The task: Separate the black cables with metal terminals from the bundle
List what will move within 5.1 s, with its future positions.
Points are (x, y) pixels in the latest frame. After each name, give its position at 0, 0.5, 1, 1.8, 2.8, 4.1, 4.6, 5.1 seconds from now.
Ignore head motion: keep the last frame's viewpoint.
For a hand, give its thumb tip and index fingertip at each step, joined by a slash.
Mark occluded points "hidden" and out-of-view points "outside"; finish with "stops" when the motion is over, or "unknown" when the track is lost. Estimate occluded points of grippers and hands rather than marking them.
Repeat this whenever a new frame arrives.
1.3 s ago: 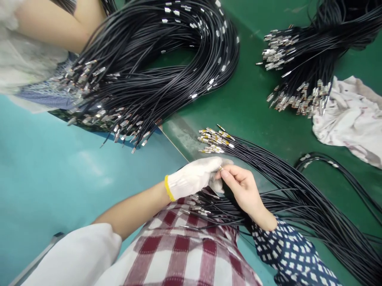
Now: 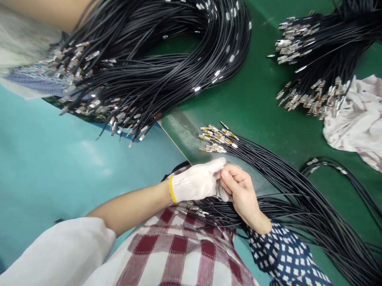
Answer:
black cable with metal terminal: (222, 172) (224, 170) (222, 175) (242, 160) hidden hidden hidden hidden
black cable with metal terminal: hidden hidden hidden hidden (229, 184) (226, 180) (225, 177) (218, 181)
left hand: (227, 159)/(219, 175) (228, 157)/(222, 177) (221, 161)/(230, 163) (219, 191)/(217, 193) (218, 174)/(219, 185) (226, 173)/(218, 190) (224, 169)/(220, 184) (211, 172)/(214, 173)
right hand: (222, 169)/(218, 180) (225, 171)/(216, 178) (222, 179)/(211, 175) (245, 163)/(250, 165) (230, 187)/(227, 188) (224, 182)/(219, 192) (225, 178)/(220, 190) (216, 192)/(213, 180)

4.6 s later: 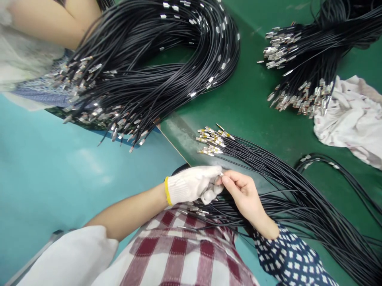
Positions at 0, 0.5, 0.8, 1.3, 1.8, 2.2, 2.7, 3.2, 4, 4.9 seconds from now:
black cable with metal terminal: (223, 176) (216, 180) (224, 166) hidden hidden hidden hidden hidden hidden hidden
black cable with metal terminal: hidden hidden hidden (209, 175) (210, 173) (210, 170) (214, 167) (221, 166) (223, 165) (224, 164)
left hand: (221, 168)/(218, 182) (209, 172)/(212, 173) (209, 180)/(207, 188) (201, 166)/(204, 174) (202, 166)/(205, 175) (204, 164)/(206, 174) (211, 160)/(209, 170) (218, 154)/(222, 158) (231, 161)/(226, 169) (226, 156)/(221, 168)
right hand: (221, 176)/(218, 188) (214, 190)/(211, 180) (229, 165)/(230, 166) (212, 173)/(211, 175) (211, 173)/(209, 181) (210, 171)/(209, 183) (213, 167)/(209, 179) (221, 165)/(215, 175) (222, 165)/(215, 173) (222, 165)/(217, 173)

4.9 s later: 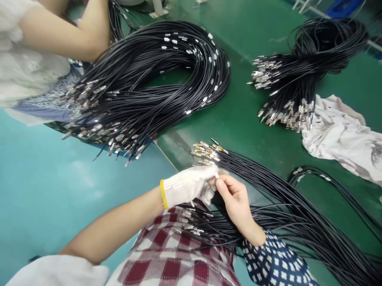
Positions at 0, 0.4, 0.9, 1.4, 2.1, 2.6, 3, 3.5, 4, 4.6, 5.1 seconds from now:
black cable with metal terminal: (217, 178) (221, 177) (230, 182) (228, 170) (235, 172) hidden hidden hidden hidden hidden hidden
black cable with metal terminal: hidden hidden hidden hidden hidden (210, 186) (205, 184) (203, 182) (204, 182) (205, 182) (226, 168)
left hand: (219, 170)/(215, 182) (216, 172)/(214, 179) (199, 166)/(196, 183) (211, 218)/(206, 223) (205, 194)/(207, 200) (200, 177)/(203, 187) (201, 175)/(197, 187) (207, 172)/(194, 189) (207, 174)/(194, 189) (207, 174)/(194, 189) (201, 186)/(194, 197)
right hand: (215, 179)/(211, 187) (222, 178)/(213, 186) (229, 183)/(216, 186) (232, 170)/(232, 170) (240, 173)/(239, 175) (217, 188)/(215, 184) (205, 184)/(206, 196) (202, 182)/(204, 194) (203, 182)/(205, 194) (204, 182)/(205, 195) (228, 168)/(231, 166)

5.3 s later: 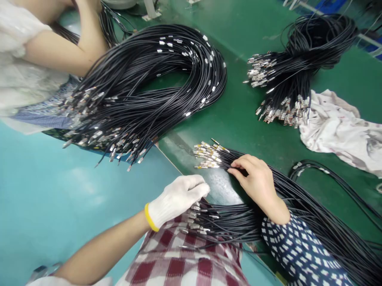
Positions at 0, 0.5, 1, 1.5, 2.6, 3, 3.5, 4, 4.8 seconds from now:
black cable with metal terminal: hidden (227, 184) (220, 189) (220, 188) (216, 189) (221, 183) (226, 180) (219, 185) hidden
left hand: (206, 187)/(200, 198) (211, 178)/(212, 186) (215, 180)/(214, 193) (221, 180)/(212, 197) (219, 185)/(206, 202) (219, 177)/(213, 196) (220, 184)/(215, 196) (187, 164)/(189, 180) (211, 180)/(212, 189)
right hand: (230, 167)/(233, 168) (234, 185)/(237, 187) (220, 189)/(219, 195) (219, 188)/(222, 198) (215, 188)/(218, 198) (223, 186)/(220, 188) (226, 182)/(223, 184) (220, 202)/(212, 205) (218, 188)/(217, 198)

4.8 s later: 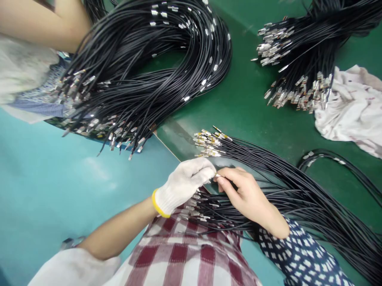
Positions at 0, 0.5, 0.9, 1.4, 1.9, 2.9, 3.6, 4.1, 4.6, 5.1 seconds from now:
black cable with metal terminal: (218, 176) (218, 177) (218, 177) (218, 179) (218, 180) (220, 174) (221, 171) (225, 169) (230, 169) (231, 170)
left hand: (211, 169)/(213, 178) (220, 166)/(207, 186) (219, 166)/(204, 186) (223, 170)/(204, 187) (226, 172)/(204, 189) (225, 169)/(206, 183) (226, 163)/(209, 183) (212, 164)/(206, 182) (231, 163)/(232, 164) (233, 165)/(232, 167)
right hand: (218, 178)/(217, 188) (217, 178)/(220, 193) (216, 177)/(219, 193) (216, 180)/(218, 194) (216, 181)/(217, 194) (217, 174)/(217, 187) (220, 173)/(219, 186) (224, 172)/(215, 168) (230, 170)/(230, 169) (229, 171)/(225, 186)

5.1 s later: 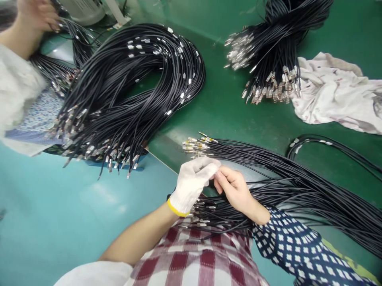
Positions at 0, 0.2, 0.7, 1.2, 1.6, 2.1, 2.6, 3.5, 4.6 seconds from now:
black cable with metal terminal: (217, 170) (218, 169) (218, 169) (218, 169) (217, 171) (219, 169) (217, 170) (218, 171) (232, 156)
left hand: (218, 164)/(219, 167) (217, 163)/(219, 165) (219, 164)/(220, 164) (218, 163)/(221, 163) (217, 162)/(219, 166) (218, 167)/(220, 164) (197, 164)/(203, 163) (216, 162)/(222, 165) (217, 213)/(214, 207)
right hand: (215, 171)/(215, 186) (216, 169)/(214, 182) (216, 170)/(218, 183) (216, 169)/(215, 181) (215, 171)/(213, 183) (218, 172)/(214, 182) (218, 171)/(209, 180) (215, 171)/(213, 182) (235, 154)/(235, 147)

